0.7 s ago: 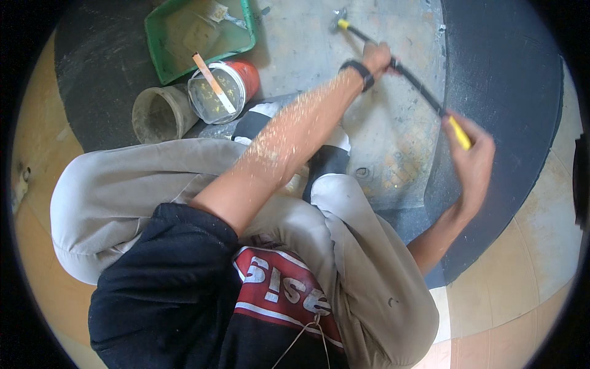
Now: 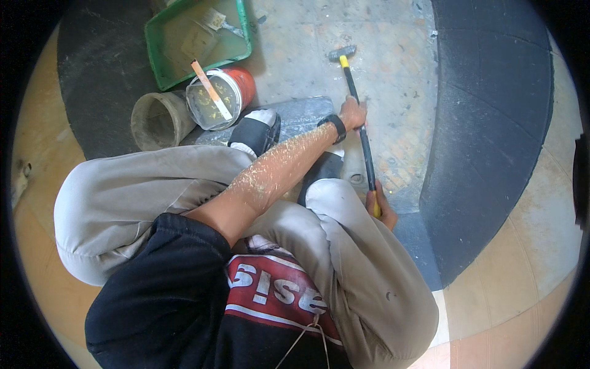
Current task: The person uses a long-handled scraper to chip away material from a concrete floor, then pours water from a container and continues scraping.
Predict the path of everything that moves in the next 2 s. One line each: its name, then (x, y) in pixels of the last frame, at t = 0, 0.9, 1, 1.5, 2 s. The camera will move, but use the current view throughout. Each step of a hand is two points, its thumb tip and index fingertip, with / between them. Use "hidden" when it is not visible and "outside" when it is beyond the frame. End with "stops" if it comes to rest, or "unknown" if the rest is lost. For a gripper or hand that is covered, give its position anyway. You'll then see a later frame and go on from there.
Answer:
long-handled scraper with black and yellow handle: (363, 135) (358, 130) (365, 134) (361, 99) (369, 99)
left hand: (361, 101)/(356, 109) (359, 104)/(357, 111) (364, 103)/(356, 114) (337, 34)/(324, 41) (317, 55)/(311, 47)
right hand: (373, 190)/(379, 178) (369, 192)/(375, 179) (371, 192)/(377, 182) (384, 163)/(391, 147) (378, 133)/(388, 119)

